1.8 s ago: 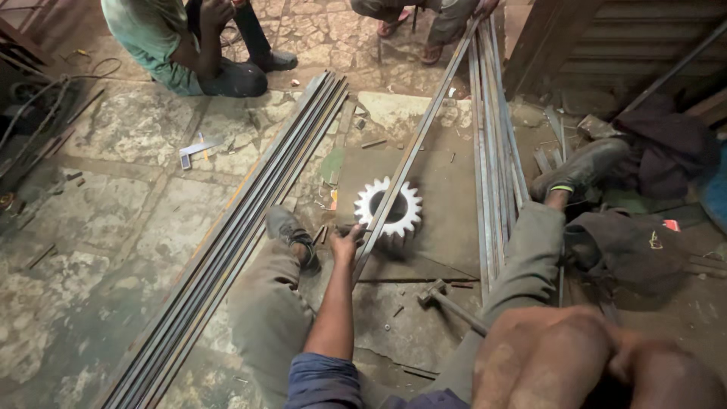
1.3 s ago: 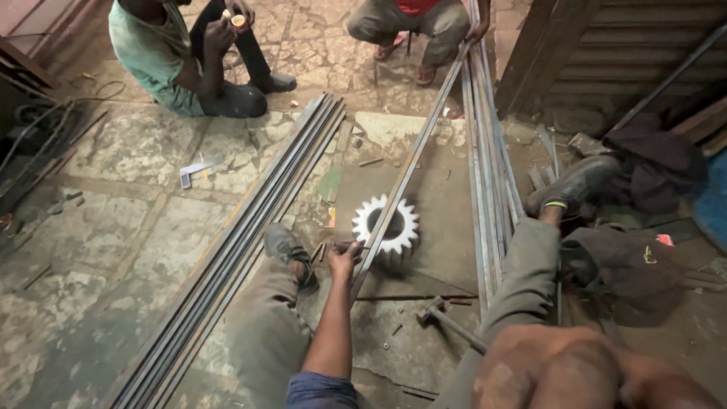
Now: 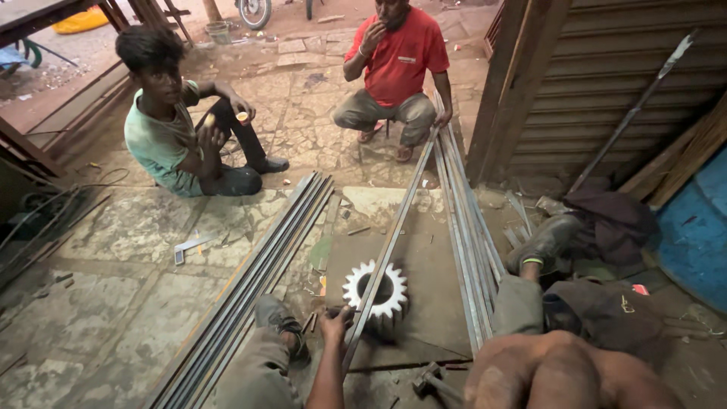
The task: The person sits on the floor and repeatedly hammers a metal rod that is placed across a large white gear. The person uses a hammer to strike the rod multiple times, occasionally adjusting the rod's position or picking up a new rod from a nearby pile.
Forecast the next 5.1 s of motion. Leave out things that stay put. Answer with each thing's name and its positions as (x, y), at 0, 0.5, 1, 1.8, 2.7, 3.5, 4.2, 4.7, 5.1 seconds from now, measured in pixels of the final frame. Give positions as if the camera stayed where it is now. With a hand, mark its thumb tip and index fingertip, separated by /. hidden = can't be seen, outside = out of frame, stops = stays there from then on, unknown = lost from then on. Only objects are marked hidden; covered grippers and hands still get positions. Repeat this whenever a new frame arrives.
metal hammer: (441, 389) (441, 389) (441, 389) (471, 395) (467, 372) (463, 388) stops
long flat metal rod: (384, 257) (419, 260) (419, 260) (434, 280) (440, 272) (433, 287) (435, 291) stops
small steel punch: (335, 312) (339, 316) (342, 320) (363, 307) (393, 313) (398, 321) (406, 323) stops
red paper cup: hidden outside (703, 392) stops
left hand: (349, 299)/(348, 300) (349, 297)/(340, 290) (343, 312)/(343, 310) (371, 299)/(371, 301) (395, 306)/(394, 308) (406, 317)/(400, 315) (413, 320)/(407, 319) (416, 321)/(411, 320) (418, 321)/(415, 320)
right hand: (603, 403)/outside outside/(710, 371) (568, 402)/(580, 401) outside/(476, 388) (470, 396)/(476, 373) outside/(488, 400) outside/(477, 387) outside/(477, 389) outside/(483, 390)

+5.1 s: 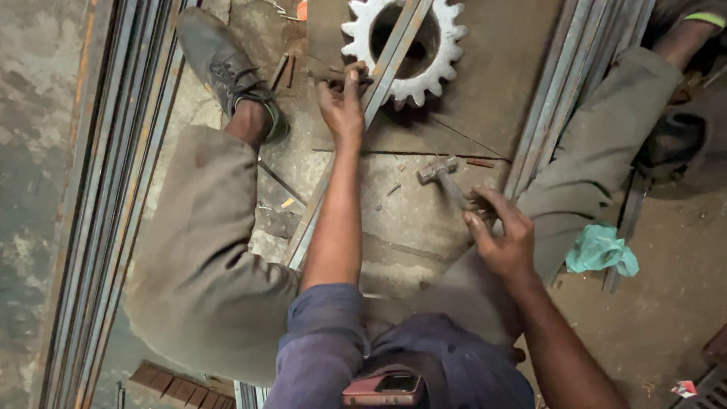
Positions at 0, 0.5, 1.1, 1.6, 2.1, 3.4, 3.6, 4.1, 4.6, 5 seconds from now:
metal hammer: (452, 191) (460, 190) (428, 196) outside (440, 130) (435, 135) (434, 135) (433, 135) (613, 117) (404, 107)
long flat metal rod: (398, 48) (389, 22) outside (385, 13) (377, 10) (377, 5) (376, 5) (375, 3) (370, 5) outside
small steel punch: (340, 77) (348, 55) (350, 43) (357, 58) (313, 69) (325, 62) (323, 64) (327, 56) (338, 66) (332, 65)
left hand: (351, 71)/(344, 67) (360, 54)/(338, 46) (351, 56)/(351, 40) (356, 69)/(359, 55) (322, 58)/(309, 54) (338, 56)/(331, 56) (337, 58)/(332, 57) (341, 57)/(335, 54) (350, 68)/(334, 55) (341, 82)/(336, 67)
right hand: (470, 213)/(480, 186) (480, 205)/(490, 179) (414, 186)/(415, 192) (573, 104)/(563, 98) (442, 141)/(440, 150) (437, 138)/(442, 143) (436, 138)/(441, 143) (433, 134)/(436, 142) (577, 165)/(519, 164) (416, 145)/(436, 135)

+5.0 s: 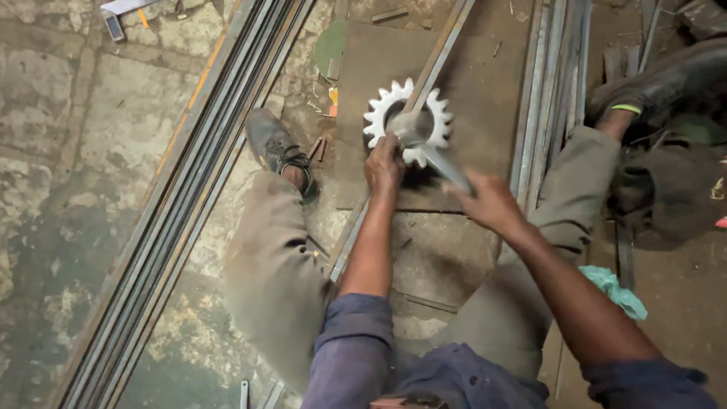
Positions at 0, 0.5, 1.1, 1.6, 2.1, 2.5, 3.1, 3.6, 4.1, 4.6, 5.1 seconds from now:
metal hammer: (441, 164) (454, 224) (450, 223) (455, 231) (462, 230) (460, 232) (468, 233) (476, 227) (465, 238) (461, 238) (434, 190)
long flat metal rod: (418, 100) (415, 83) (412, 88) (409, 74) (411, 76) (412, 85) (429, 88) (443, 96) (417, 88) (422, 84) (404, 50)
small steel punch: (392, 140) (374, 134) (322, 151) hidden hidden hidden hidden hidden hidden hidden (328, 89)
left hand: (396, 152)/(395, 141) (387, 133)/(376, 137) (336, 153)/(332, 143) (371, 216)/(353, 199) (372, 192)/(360, 184) (385, 186)/(366, 180) (376, 194)/(371, 188) (400, 189)/(388, 172) (379, 193)/(362, 181) (372, 194)/(341, 185) (345, 91)/(339, 84)
right hand: (448, 190)/(464, 187) (442, 239)/(454, 245) (458, 246)/(448, 239) (464, 253)/(467, 236) (475, 261)/(479, 248) (475, 264)/(478, 254) (478, 261)/(482, 252) (485, 259)/(490, 251) (479, 267)/(481, 258) (452, 257)/(457, 245) (425, 201)/(427, 190)

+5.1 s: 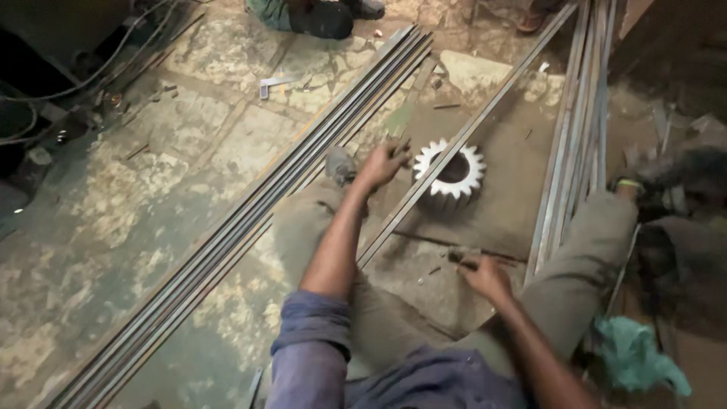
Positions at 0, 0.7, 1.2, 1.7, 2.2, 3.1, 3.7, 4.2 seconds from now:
metal hammer: (468, 261) (463, 246) (448, 232) (465, 238) (467, 210) (476, 232) (460, 208) (455, 243)
long flat metal rod: (463, 136) (468, 148) (473, 152) stops
small steel punch: (398, 150) (400, 152) (401, 153) (400, 160) (428, 152) (429, 161) (434, 243) (413, 236)
left hand: (409, 153)/(407, 149) (474, 140)/(472, 133) (407, 165)/(410, 157) (408, 161)/(403, 160) (442, 157)/(438, 148) (439, 167)/(444, 157) (443, 255)/(465, 244) (439, 242)/(455, 237)
right hand: (457, 268)/(461, 260) (452, 243)/(459, 243) (439, 220)/(441, 235) (468, 205)/(469, 211) (468, 190)/(470, 203) (477, 214)/(478, 230) (451, 201)/(458, 209) (462, 232)/(461, 233)

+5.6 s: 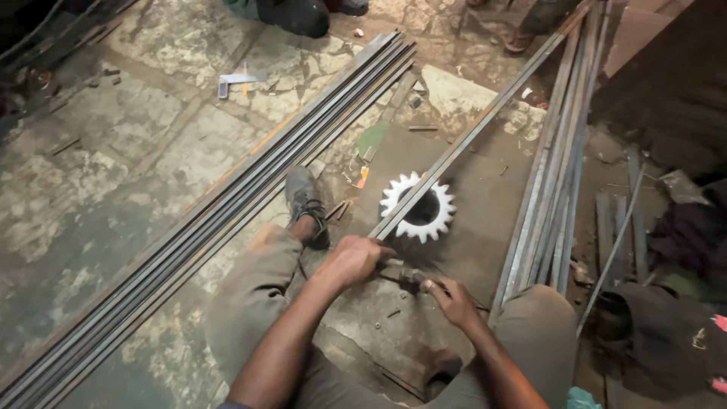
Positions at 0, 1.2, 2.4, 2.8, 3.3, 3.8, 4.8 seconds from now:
metal hammer: (423, 283) (434, 286) (439, 308) (446, 307) (449, 280) (438, 293) (447, 284)
long flat metal rod: (441, 166) (439, 183) (445, 197) (452, 199) (449, 187) stops
left hand: (380, 263)/(394, 255) (368, 257)/(369, 252) (370, 257)/(371, 246) (379, 279)/(368, 265) (372, 262)/(365, 257) (382, 255)/(373, 243) (362, 274)/(361, 256)
right hand: (431, 284)/(427, 281) (440, 286)/(434, 291) (442, 302)/(441, 308) (451, 305)/(457, 323) (461, 290)/(460, 303) (449, 303)/(448, 315) (454, 286)/(452, 298)

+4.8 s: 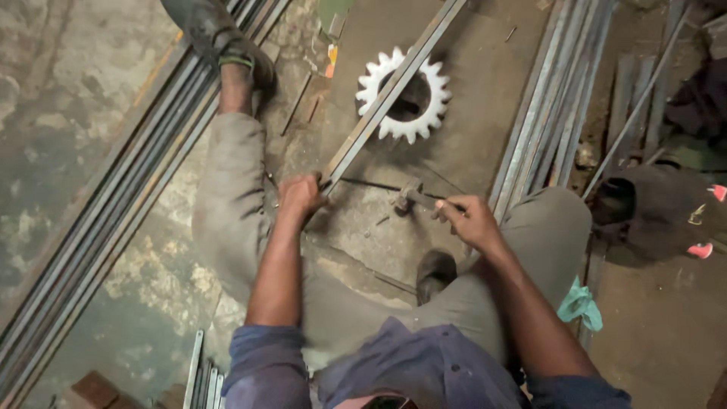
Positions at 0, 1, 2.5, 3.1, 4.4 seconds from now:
metal hammer: (429, 202) (428, 212) (421, 217) (425, 228) (430, 232)
long flat metal rod: (409, 68) (406, 77) (398, 75) (407, 74) (419, 90)
left hand: (326, 201)/(318, 180) (351, 181)/(338, 154) (341, 191)/(328, 176) (331, 175)/(321, 161) (360, 115)/(349, 110)
right hand: (439, 204)/(437, 215) (447, 218)/(442, 229) (446, 217)/(437, 220) (446, 223)/(434, 228) (418, 227)/(415, 212)

